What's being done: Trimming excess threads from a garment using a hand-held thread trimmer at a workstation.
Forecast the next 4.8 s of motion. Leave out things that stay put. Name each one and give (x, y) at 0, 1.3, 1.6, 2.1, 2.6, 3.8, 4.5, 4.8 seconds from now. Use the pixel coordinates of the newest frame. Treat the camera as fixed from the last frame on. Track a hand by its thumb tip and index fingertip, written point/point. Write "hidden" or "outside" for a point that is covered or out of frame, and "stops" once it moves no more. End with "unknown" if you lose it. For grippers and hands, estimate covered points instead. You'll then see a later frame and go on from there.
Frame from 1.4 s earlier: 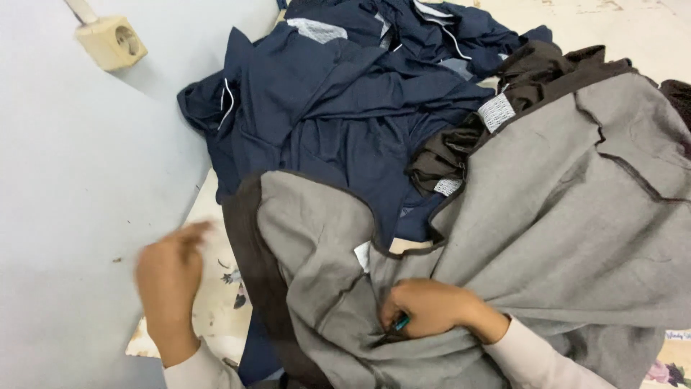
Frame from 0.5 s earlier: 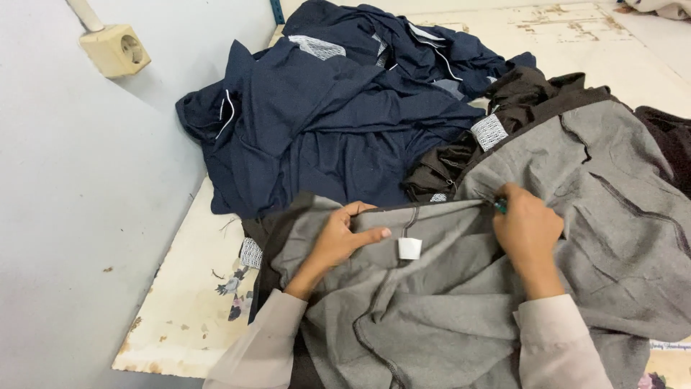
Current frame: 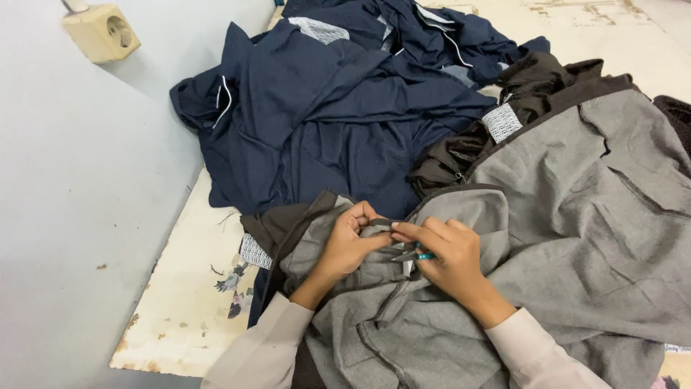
grey garment with dark brown trim: (486, 259) (491, 263) (491, 264) (486, 266) (477, 263) (481, 271) (474, 269) (472, 272)
teal thread snips: (416, 256) (455, 230) (482, 209) (471, 216) (478, 210) (470, 217) (475, 240) (449, 220)
left hand: (395, 237)/(377, 229) (397, 230)/(373, 219) (378, 212)/(358, 213) (389, 220)/(379, 209) (260, 165)/(276, 172) (394, 225)/(353, 225) (380, 210)/(368, 219) (380, 213)/(375, 207)
right hand: (414, 243)/(399, 228) (439, 213)/(437, 203) (468, 206)/(474, 165) (445, 213)/(450, 207) (474, 212)/(473, 203) (469, 217)/(463, 196) (453, 222)/(456, 224) (434, 221)/(440, 205)

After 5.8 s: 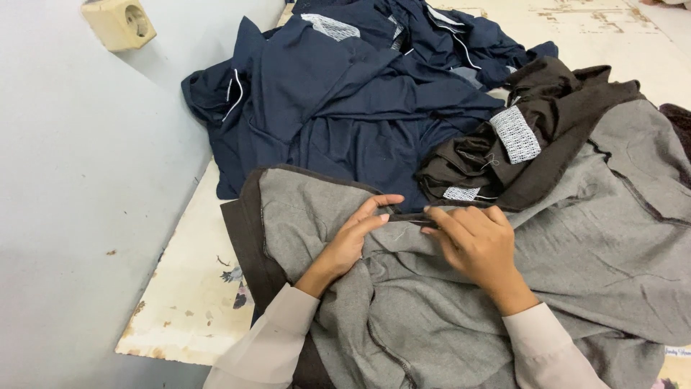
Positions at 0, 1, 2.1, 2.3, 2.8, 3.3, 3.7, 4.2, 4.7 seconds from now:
grey garment with dark brown trim: (470, 270) (467, 272) (475, 252) (464, 246) (418, 279) (401, 276) stops
teal thread snips: (421, 220) (414, 225) (551, 211) (536, 263) (399, 345) (395, 205) (400, 210) (416, 205) (467, 182)
left hand: (386, 216)/(397, 198) (391, 218)/(393, 198) (310, 171)/(306, 159) (266, 161)/(261, 152) (247, 179)/(242, 150) (368, 216)/(346, 192) (327, 170)/(333, 172) (373, 206)/(370, 200) (350, 192)/(359, 189)
right hand: (433, 223)/(430, 212) (423, 230)/(421, 219) (515, 203)/(542, 185) (499, 270)/(516, 233) (422, 341)/(412, 335) (377, 200)/(377, 200) (383, 209)/(381, 212) (394, 200)/(395, 196) (442, 172)/(441, 177)

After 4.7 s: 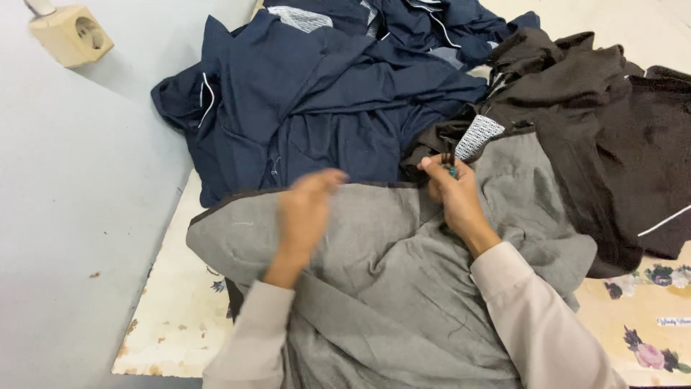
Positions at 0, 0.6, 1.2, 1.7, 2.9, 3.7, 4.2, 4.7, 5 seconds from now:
grey garment with dark brown trim: (394, 270) (404, 273) (393, 292) (394, 288) (400, 283) (398, 284) (397, 284) (389, 280) (391, 279)
teal thread snips: (450, 168) (506, 287) (456, 346) (432, 214) (416, 209) (402, 208) (405, 206) (475, 183) (451, 204)
left hand: (330, 190)/(339, 185) (266, 180)/(268, 175) (353, 231)/(328, 203) (395, 228)/(397, 191) (396, 216)/(375, 210) (396, 217)/(375, 210) (398, 213)/(373, 210) (373, 199)/(365, 191) (388, 209)/(386, 205)
right hand: (425, 159)/(424, 165) (475, 290)/(472, 275) (431, 353)/(443, 325) (433, 221)/(429, 207) (417, 212)/(416, 199) (415, 210)/(413, 200) (420, 207)/(413, 200) (466, 191)/(470, 177) (442, 209)/(433, 196)

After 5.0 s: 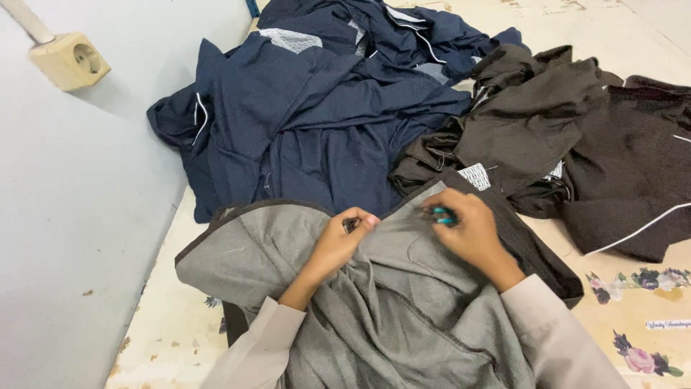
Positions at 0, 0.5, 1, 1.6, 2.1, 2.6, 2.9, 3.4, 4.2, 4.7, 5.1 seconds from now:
teal thread snips: (439, 215) (414, 218) (400, 222) (404, 223) (423, 208) (417, 215) (410, 218) (402, 221) (399, 221) (433, 217) (436, 220)
left hand: (379, 222)/(377, 218) (377, 222)/(375, 208) (378, 229)/(374, 197) (375, 229)/(376, 202) (381, 220)/(383, 221) (385, 222)/(391, 214) (381, 218)/(388, 213) (382, 221)/(391, 218) (385, 222)/(393, 222) (380, 226)/(399, 222) (396, 234)/(390, 231)
right hand: (432, 221)/(422, 207) (407, 227)/(408, 211) (401, 228)/(402, 214) (404, 225)/(403, 214) (412, 214)/(417, 194) (411, 218)/(410, 203) (408, 221)/(408, 208) (407, 223)/(406, 214) (420, 218)/(407, 216) (404, 219)/(405, 204) (409, 211)/(410, 214)

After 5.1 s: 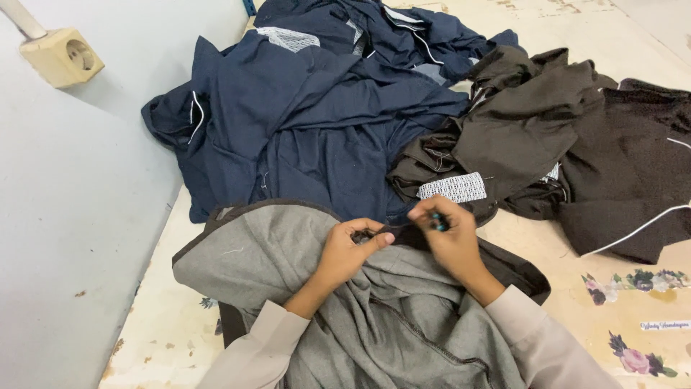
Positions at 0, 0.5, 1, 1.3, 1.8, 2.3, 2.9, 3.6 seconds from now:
grey garment with dark brown trim: (369, 294) (368, 292) (368, 293) (367, 295) (399, 279) (447, 277) (362, 273) (368, 265)
teal thread snips: (435, 220) (415, 222) (415, 224) (435, 218) (572, 179) (544, 182) (507, 186) (459, 218)
left hand: (395, 234)/(389, 231) (380, 220)/(377, 219) (385, 225)/(380, 222) (384, 225)/(379, 220) (398, 260)/(379, 214) (334, 247)/(335, 249) (259, 209)/(279, 169) (415, 252)/(410, 226)
right hand: (408, 211)/(409, 214) (395, 224)/(400, 216) (397, 219)/(399, 215) (406, 210)/(408, 205) (567, 148)/(564, 149) outside (471, 177)/(475, 166) (433, 217)/(438, 215)

